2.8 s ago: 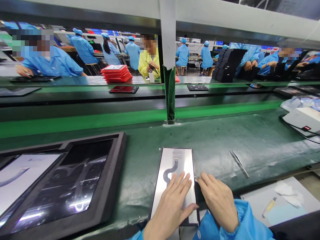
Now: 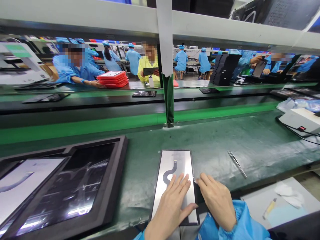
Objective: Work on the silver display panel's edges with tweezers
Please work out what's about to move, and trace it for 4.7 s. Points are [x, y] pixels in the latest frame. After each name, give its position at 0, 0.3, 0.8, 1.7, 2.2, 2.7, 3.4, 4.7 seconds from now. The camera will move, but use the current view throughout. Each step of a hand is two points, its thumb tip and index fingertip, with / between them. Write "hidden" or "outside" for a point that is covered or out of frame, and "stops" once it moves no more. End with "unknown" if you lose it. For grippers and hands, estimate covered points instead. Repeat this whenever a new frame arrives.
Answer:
small white wipe: [195, 180] [195, 180] [205, 172] [196, 175] [196, 175] hidden hidden hidden
left hand: [193, 201]/[193, 181] [192, 201]/[193, 181] [193, 201]/[193, 182] [193, 191]/[194, 170] stops
right hand: [204, 179]/[199, 187] [204, 180]/[199, 187] [207, 171]/[204, 176] [201, 176]/[199, 182] [201, 178]/[198, 179] [201, 178]/[198, 179] [201, 176]/[197, 179] [201, 175]/[197, 179]

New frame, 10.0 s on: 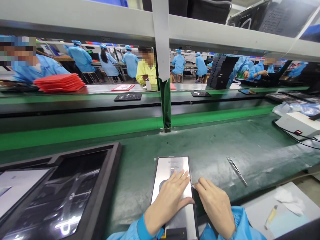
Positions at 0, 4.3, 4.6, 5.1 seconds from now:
silver display panel with flex cable: [173, 196] [169, 231] stops
metal tweezers: [238, 171] [238, 171] [238, 171] [229, 161]

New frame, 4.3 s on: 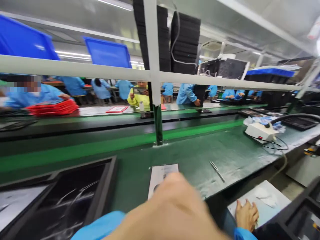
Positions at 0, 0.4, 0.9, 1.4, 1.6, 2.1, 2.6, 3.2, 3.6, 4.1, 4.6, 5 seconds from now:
silver display panel with flex cable: [164, 183] [164, 183] [164, 183] [164, 197] [164, 200] stops
metal tweezers: [218, 171] [218, 171] [212, 165] [216, 176] [198, 205] [193, 224] [192, 220] [191, 219] [191, 225] stops

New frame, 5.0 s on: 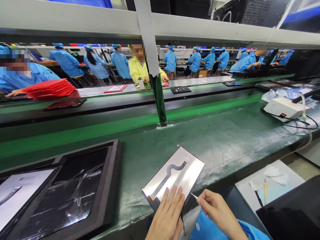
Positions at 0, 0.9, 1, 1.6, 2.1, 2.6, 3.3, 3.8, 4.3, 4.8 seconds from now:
left hand: [170, 212]/[185, 195] [183, 207]/[191, 192] [185, 207]/[191, 192] [178, 206]/[183, 185] [178, 206]/[184, 186] [178, 206]/[184, 187] [179, 206]/[187, 191] [180, 207]/[192, 193] [177, 206]/[185, 186] [178, 206]/[182, 185]
right hand: [195, 197]/[201, 206] [194, 195]/[200, 204] [194, 197]/[201, 203] [194, 196]/[200, 206] [200, 197]/[198, 201] [201, 198]/[196, 200] [199, 196]/[199, 206] [195, 197]/[200, 204] [197, 196]/[206, 208] [194, 199]/[201, 207]

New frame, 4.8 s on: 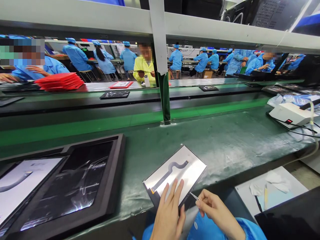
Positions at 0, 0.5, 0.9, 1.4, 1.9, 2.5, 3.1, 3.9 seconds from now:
right hand: [194, 197]/[200, 206] [195, 196]/[198, 206] [196, 196]/[199, 206] [197, 196]/[198, 206] [199, 197]/[196, 206] stops

